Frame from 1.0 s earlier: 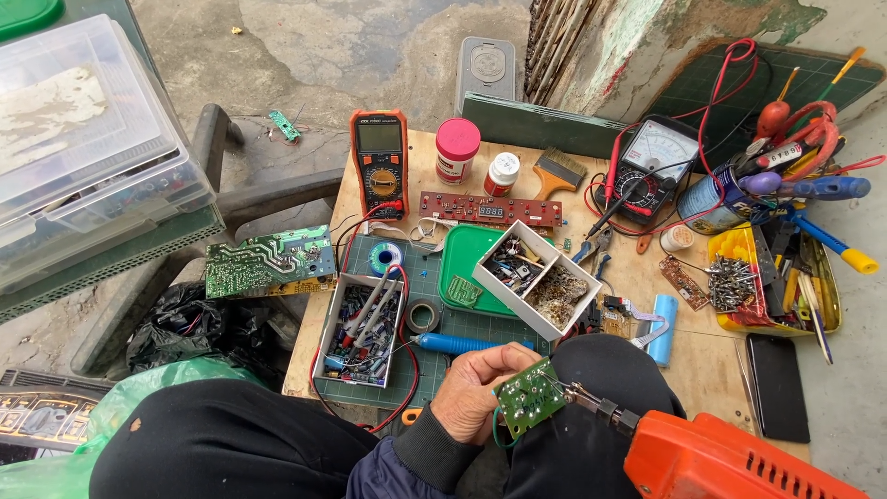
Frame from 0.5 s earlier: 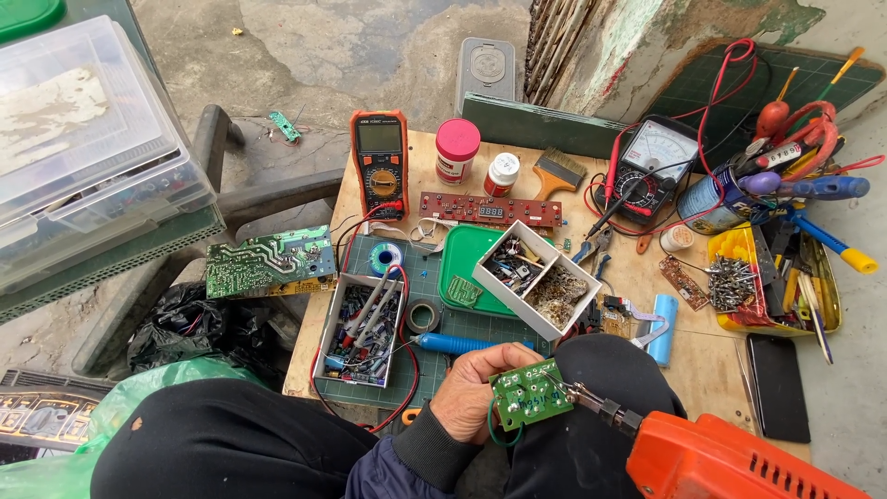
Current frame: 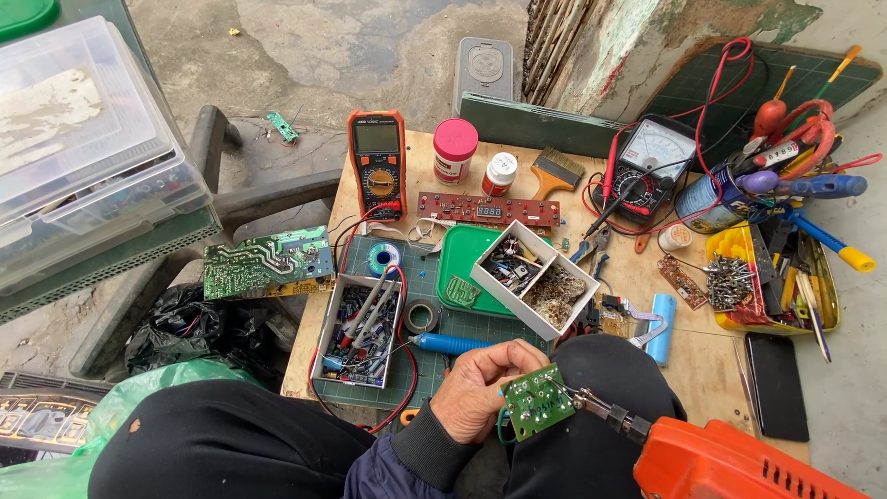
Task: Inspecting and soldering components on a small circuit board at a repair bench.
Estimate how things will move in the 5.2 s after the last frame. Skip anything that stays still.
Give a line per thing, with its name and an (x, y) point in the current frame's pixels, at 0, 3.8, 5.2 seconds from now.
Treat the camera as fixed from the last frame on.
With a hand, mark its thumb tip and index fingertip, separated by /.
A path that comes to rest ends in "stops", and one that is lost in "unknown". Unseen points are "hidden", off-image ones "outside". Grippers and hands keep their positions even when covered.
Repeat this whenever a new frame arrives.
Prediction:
small green circuit board: (538, 402) (503, 334) (623, 348)
orange soldering gun: (728, 466) (827, 406) (715, 328)
left hand: (543, 386)/(541, 381) (508, 348)/(499, 325) (603, 340)/(619, 333)
right hand: (714, 449)/(759, 476) (793, 408)/(752, 408) (638, 352)/(632, 321)

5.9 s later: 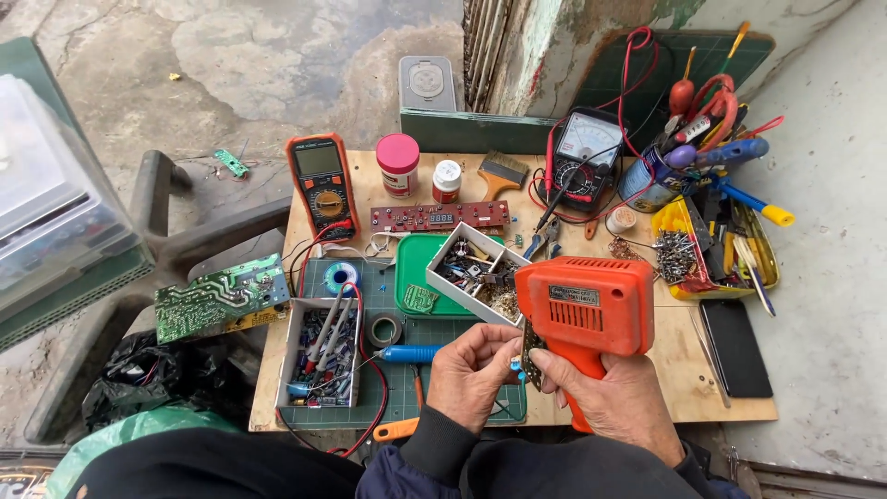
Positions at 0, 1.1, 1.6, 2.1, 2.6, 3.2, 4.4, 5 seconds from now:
small green circuit board: (527, 355) (479, 317) stops
orange soldering gun: (582, 308) (602, 315) (605, 342) (606, 340) (608, 339) (608, 336) stops
left hand: (520, 344)/(522, 342) (478, 312)/(485, 306) (476, 309)/(484, 309) (470, 308)/(484, 308) (479, 310)/(484, 308) (475, 307)/(481, 305) (474, 307)/(481, 303) (467, 308)/(480, 306)
right hand: (537, 355)/(543, 345) (555, 339)/(560, 325) (560, 367)/(570, 348) (561, 363)/(560, 375) (563, 365)/(561, 374) (563, 363)/(559, 372) stops

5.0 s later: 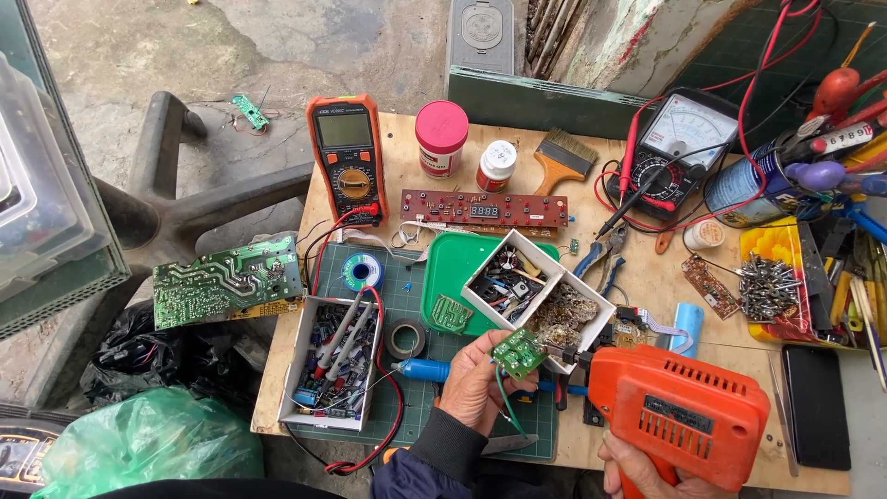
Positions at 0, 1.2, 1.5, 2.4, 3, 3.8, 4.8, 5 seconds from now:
small green circuit board: (518, 353) (507, 370) (470, 380) (454, 422) (469, 398) (481, 417) (524, 368) (530, 363)
orange soldering gun: (676, 409) (694, 417) (705, 423) (696, 386) (759, 437) (755, 437) (723, 439) (706, 435)
left hand: (505, 345)/(519, 338) (485, 342)/(501, 336) (487, 404)/(451, 338) (436, 386)/(431, 405) (466, 405)/(443, 350) (477, 431)/(467, 369) (526, 373)/(506, 378) (530, 370)/(507, 359)
right hand: (611, 429)/(606, 437) (623, 428)/(605, 423) (630, 432)/(613, 428) (638, 407)/(652, 403) (674, 418)/(678, 430) (673, 421)/(667, 417) (648, 449)/(626, 428) (641, 456)/(634, 421)

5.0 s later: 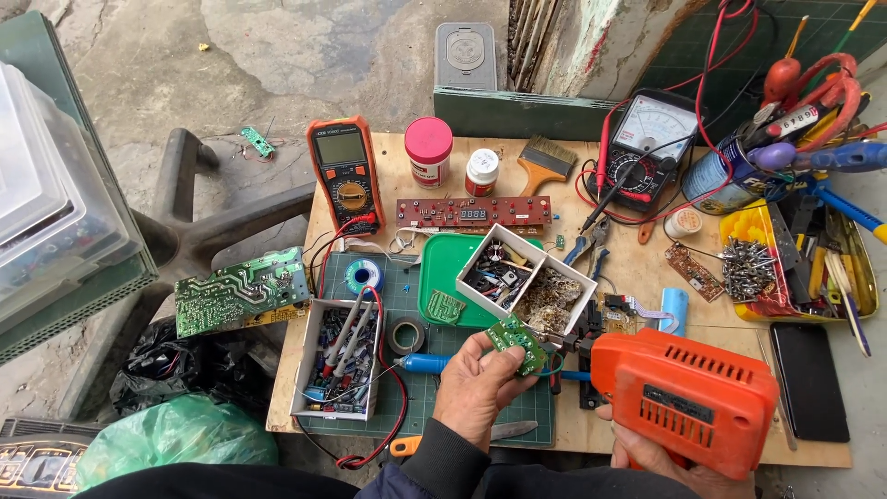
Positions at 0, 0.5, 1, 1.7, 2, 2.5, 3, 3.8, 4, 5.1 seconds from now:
orange soldering gun: (681, 396) (662, 387) stops
left hand: (517, 349)/(497, 343) (522, 333)/(507, 326) (506, 332)/(501, 333) (508, 338)/(514, 323) (513, 334)/(516, 324) (507, 324)/(508, 319) stops
right hand: (622, 420)/(616, 391) (610, 410)/(625, 373) (610, 413)/(609, 389) (617, 414)/(619, 377) (615, 406)/(618, 372) (615, 407)/(618, 373) (610, 412)/(601, 409) (604, 408)/(601, 417) (606, 407)/(600, 414) (611, 413)/(608, 393)

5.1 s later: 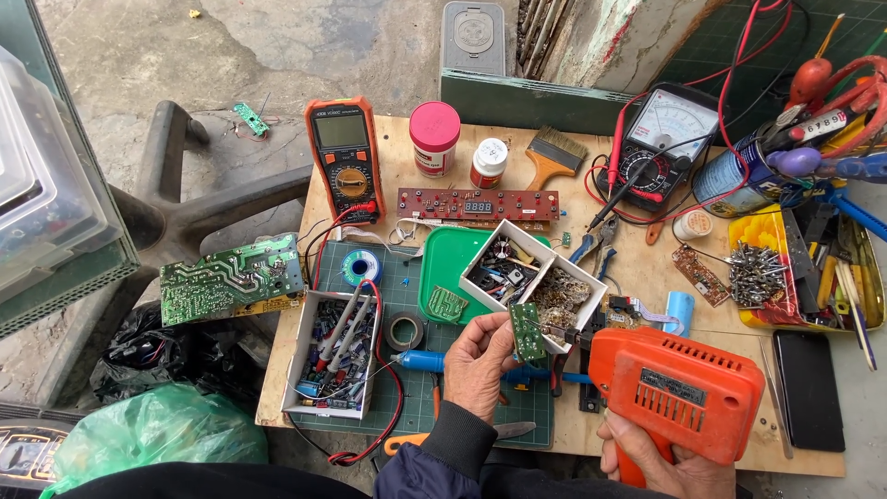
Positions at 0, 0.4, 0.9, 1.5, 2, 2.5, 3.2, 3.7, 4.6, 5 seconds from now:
orange soldering gun: (675, 390) (674, 388) (674, 385) (673, 378) (672, 369) (667, 366) stops
right hand: (617, 420)/(613, 398) (615, 414)/(615, 397) (615, 411)/(608, 402) (619, 403)/(601, 420) (624, 395)/(608, 421) (618, 394)/(602, 414) (615, 392)/(594, 413) (613, 391)/(598, 413) (617, 387)/(602, 397) (615, 389)/(597, 411)

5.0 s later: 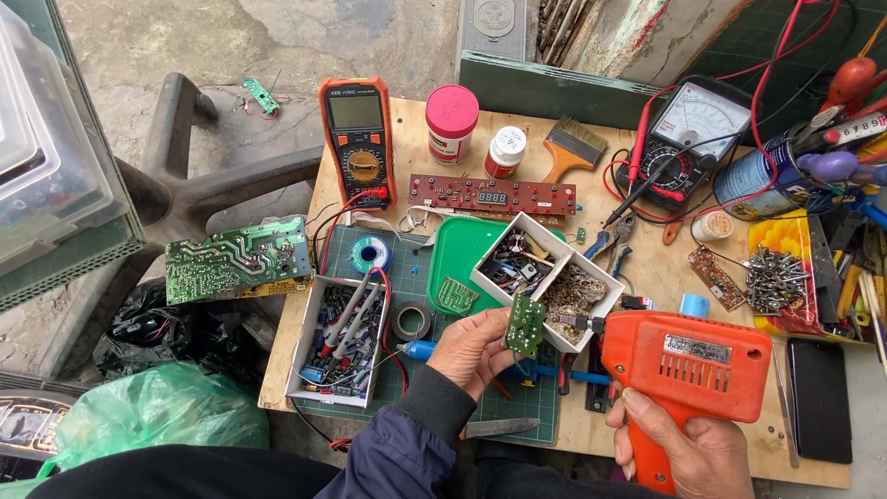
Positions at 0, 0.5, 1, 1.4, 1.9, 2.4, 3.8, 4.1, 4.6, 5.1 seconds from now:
small green circuit board: (525, 326) (527, 326) (513, 319) (513, 319) (521, 313) (621, 318) (608, 202) (593, 203) (589, 182) (628, 208)
orange soldering gun: (685, 366) (683, 373) (704, 377) (709, 382) (731, 387) (885, 470) outside outside outside outside
left hand: (512, 314)/(521, 313) (514, 316)/(510, 323) (458, 291)/(461, 293) (453, 271)/(461, 274) (520, 333)/(503, 326) (615, 354)/(589, 316) (622, 236)/(612, 204) (604, 237)/(600, 203) (600, 214)/(588, 173) (613, 225)/(620, 193)
right hand: (629, 393)/(608, 415) (627, 397)/(610, 400) (641, 394)/(619, 399) (644, 398)/(622, 402) (663, 399)/(636, 404) (769, 450)/(764, 427) outside outside outside outside

